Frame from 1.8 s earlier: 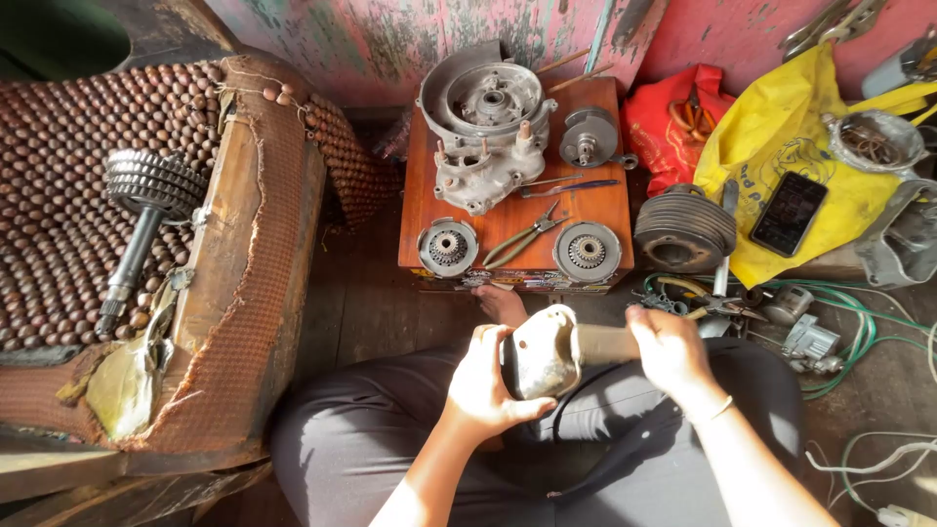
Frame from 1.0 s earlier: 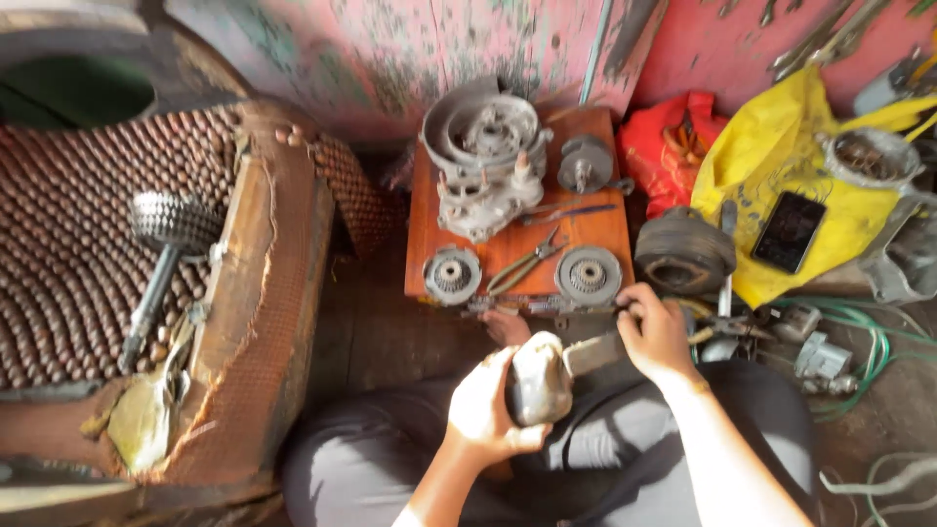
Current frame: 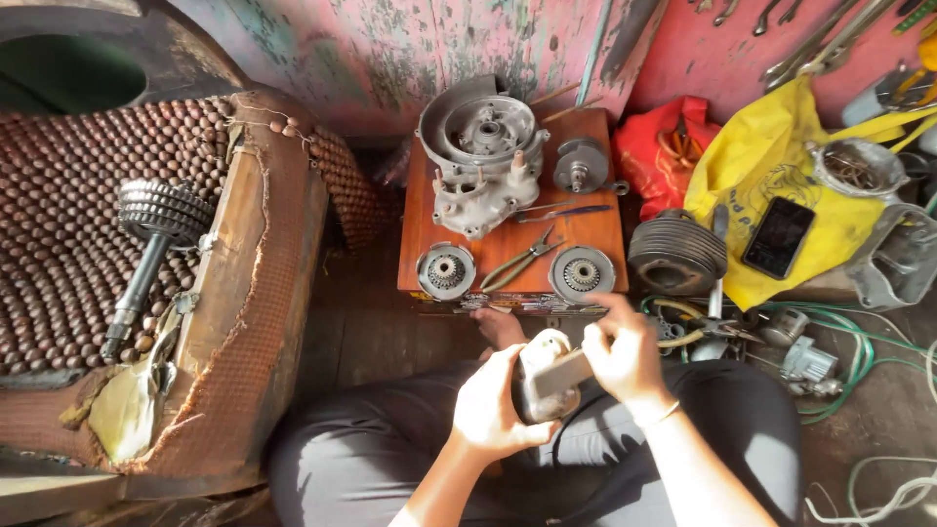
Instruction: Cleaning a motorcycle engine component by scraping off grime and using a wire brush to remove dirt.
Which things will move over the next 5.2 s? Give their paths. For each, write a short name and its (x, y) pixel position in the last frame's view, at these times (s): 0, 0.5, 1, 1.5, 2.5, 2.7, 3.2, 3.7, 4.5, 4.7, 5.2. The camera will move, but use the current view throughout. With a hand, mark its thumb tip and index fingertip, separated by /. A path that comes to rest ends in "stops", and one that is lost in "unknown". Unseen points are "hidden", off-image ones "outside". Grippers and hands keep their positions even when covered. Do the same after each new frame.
grimy metal engine cover: (543, 378) (532, 378) (517, 380) (537, 408) outside outside outside (762, 435) (566, 285) (578, 281) (584, 319)
wooden-handled wire brush: (568, 372) (590, 396) (608, 349) (585, 367) outside outside outside outside (632, 281) (659, 263) (655, 274)
left hand: (553, 427)/(530, 346) (551, 427)/(512, 347) (538, 413)/(502, 347) (563, 435)/(525, 364) outside/(778, 520) outside outside (707, 524)/(820, 373) (547, 357)/(565, 224) (540, 343)/(580, 224) (543, 349)/(607, 259)
right hand: (591, 332)/(598, 348) (603, 348)/(625, 365) (634, 314)/(636, 281) (606, 330)/(600, 290) outside outside outside outside (654, 198)/(679, 209) (682, 186)/(667, 137) (680, 208)/(649, 156)

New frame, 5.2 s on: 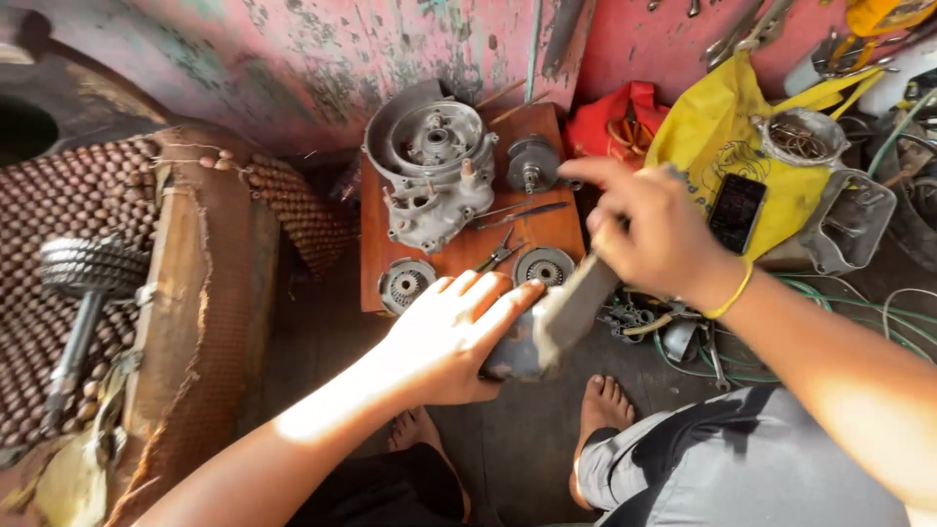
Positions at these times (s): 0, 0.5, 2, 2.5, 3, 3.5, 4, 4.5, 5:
grimy metal engine cover: (524, 343) (538, 343) (534, 359) (516, 306) (484, 305) (488, 385) (469, 351) (495, 380) (508, 375)
wooden-handled wire brush: (586, 290) (604, 315) (612, 318) (646, 197) (553, 279) (591, 298) (519, 259) (576, 313) (619, 253)
left hand: (490, 376)/(537, 280) (499, 397)/(545, 284) (472, 389)/(540, 303) (476, 358)/(507, 249) (489, 332)/(498, 244) (498, 390)/(536, 280) (476, 326)/(495, 253) (538, 395)/(533, 280) (533, 406)/(535, 276)
right hand: (602, 220)/(563, 170) (614, 226)/(567, 173) (596, 260)/(548, 207) (666, 149)/(603, 144) (552, 302)/(546, 260) (590, 347)/(563, 293) (559, 284)/(527, 233) (580, 240)/(595, 253) (637, 189)/(661, 205)

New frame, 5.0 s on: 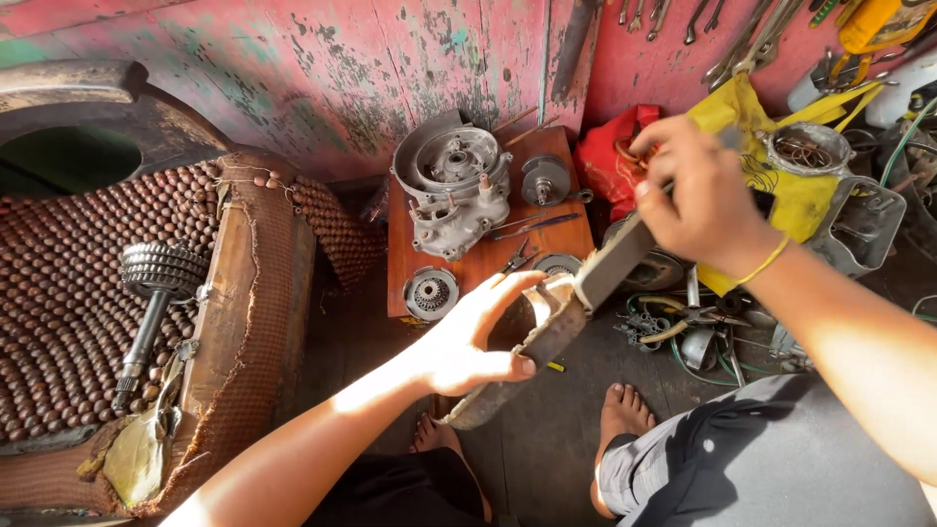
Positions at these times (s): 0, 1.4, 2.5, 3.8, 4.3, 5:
grimy metal engine cover: (520, 351) (512, 358) (528, 363) (508, 367) (539, 334) (545, 334)
wooden-handled wire brush: (627, 246) (592, 282) (627, 272) (595, 309) (577, 331) (603, 308)
left hand: (541, 376)/(548, 265) (545, 374)/(540, 284) (547, 410)/(551, 285) (536, 366)/(571, 299) (549, 396)/(560, 290) (539, 380)/(565, 286)
right hand: (642, 186)/(665, 202) (606, 222)/(577, 186) (636, 218)/(614, 164) (603, 246)/(571, 189) (584, 271)/(553, 211) (611, 239)/(620, 236)

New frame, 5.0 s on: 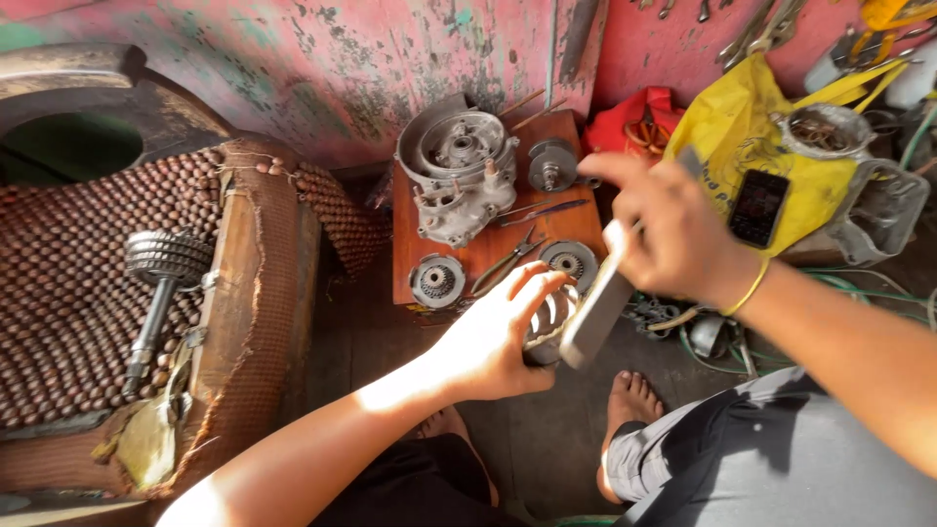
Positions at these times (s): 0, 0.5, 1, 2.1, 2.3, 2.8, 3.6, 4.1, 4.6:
grimy metal engine cover: (546, 325) (539, 323) (534, 319) (538, 313) (544, 325) (540, 325) (542, 332) (539, 326) (524, 293)
wooden-handled wire brush: (605, 299) (596, 312) (565, 340) (607, 282) (579, 338) (597, 310) (598, 292) (590, 292) (605, 213)
left hand: (540, 372)/(567, 277) (535, 369)/(567, 278) (535, 359)/(549, 269) (547, 363)/(549, 265) (535, 364)/(553, 266) (541, 369)/(563, 275) (546, 383)/(568, 276) (545, 371)/(567, 270) (550, 347)/(547, 229)
right hand: (614, 228)/(623, 225) (601, 243)/(622, 249) (563, 279)/(562, 265) (630, 207)/(645, 204) (581, 273)/(544, 203) (611, 233)/(572, 169) (605, 234)/(561, 170) (598, 228)/(564, 163) (640, 192)/(558, 193)

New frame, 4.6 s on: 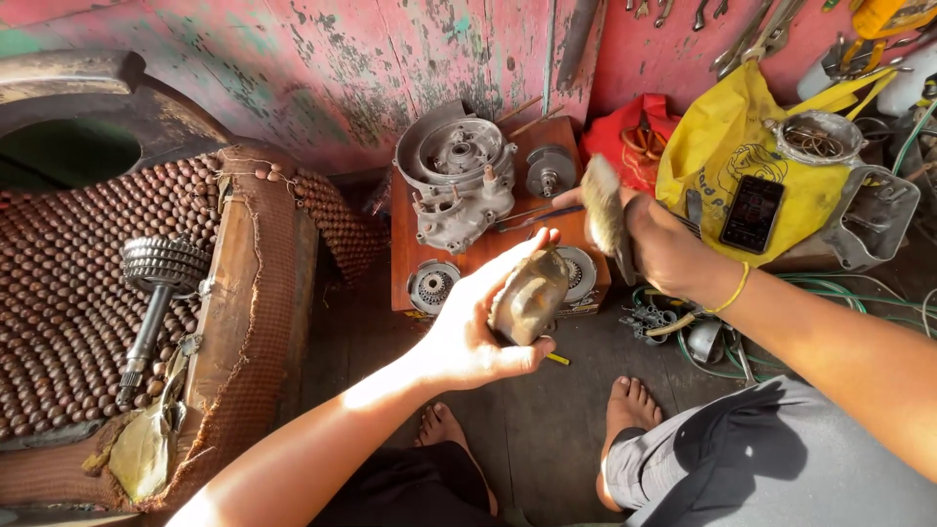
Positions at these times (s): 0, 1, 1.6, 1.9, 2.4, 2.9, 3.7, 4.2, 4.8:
grimy metal engine cover: (529, 297) (507, 303) (476, 309) (490, 383) (488, 393) (487, 393) (483, 387) (483, 374) (496, 392)
wooden-handled wire brush: (609, 217) (525, 231) (560, 244) (578, 318) (579, 350) (582, 311) (588, 300) (580, 332) (597, 304)
left hand: (555, 351)/(551, 233) (532, 313)/(516, 277) (469, 264)/(476, 220) (543, 327)/(552, 324) (537, 332)/(540, 355) (542, 331)/(538, 349) (533, 329)/(510, 359) (529, 316)/(507, 343) (545, 334)/(520, 362)
right hand: (644, 196)/(561, 197) (556, 269)/(539, 225) (591, 244)/(581, 223) (572, 253)/(557, 237) (582, 296)/(558, 282) (576, 259)/(553, 227) (585, 249)/(557, 210) (573, 272)/(590, 267) (600, 241)/(561, 197)

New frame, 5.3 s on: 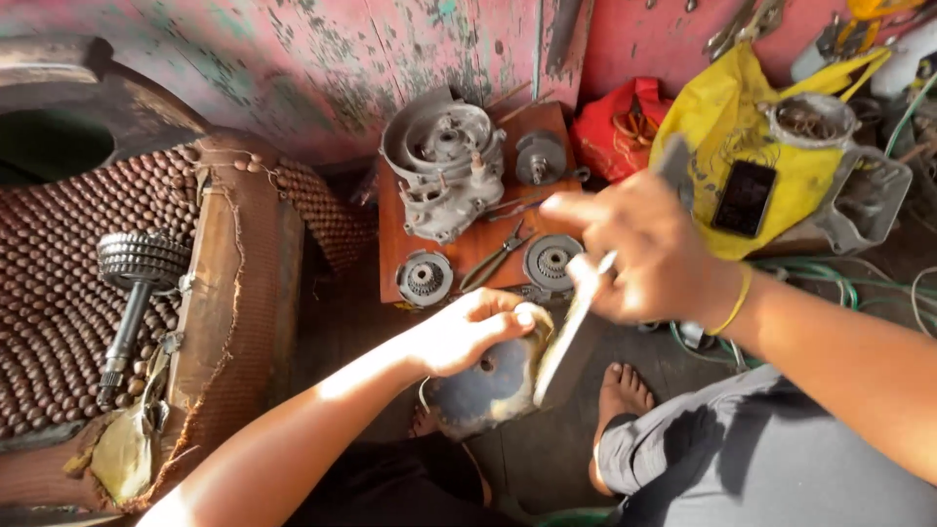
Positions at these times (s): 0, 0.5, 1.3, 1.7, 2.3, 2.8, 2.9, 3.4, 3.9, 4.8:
grimy metal engine cover: (486, 381) (491, 381) (491, 378) (486, 385) (487, 387) (521, 336) (527, 337) (532, 336) (536, 322) (518, 296)
wooden-handled wire brush: (580, 322) (577, 322) (589, 329) (579, 334) (577, 347) (605, 282) (576, 332) (597, 263) (565, 317) (591, 254)
left hand: (535, 321)/(507, 350) (543, 336)/(517, 357) (548, 332)/(517, 354) (547, 345)/(515, 359) (544, 353)/(514, 365) (539, 376)/(506, 348) (540, 371)/(516, 340) (543, 371)/(520, 335) (535, 338)/(529, 317) (534, 317)/(520, 277)
right hand: (559, 271)/(576, 255) (551, 261)/(520, 223) (563, 289)/(516, 242) (544, 299)/(491, 250) (540, 319)/(484, 275) (608, 217)/(580, 151) (558, 268)/(563, 261) (604, 197)/(573, 135) (569, 234)/(555, 219) (616, 166)/(603, 104)

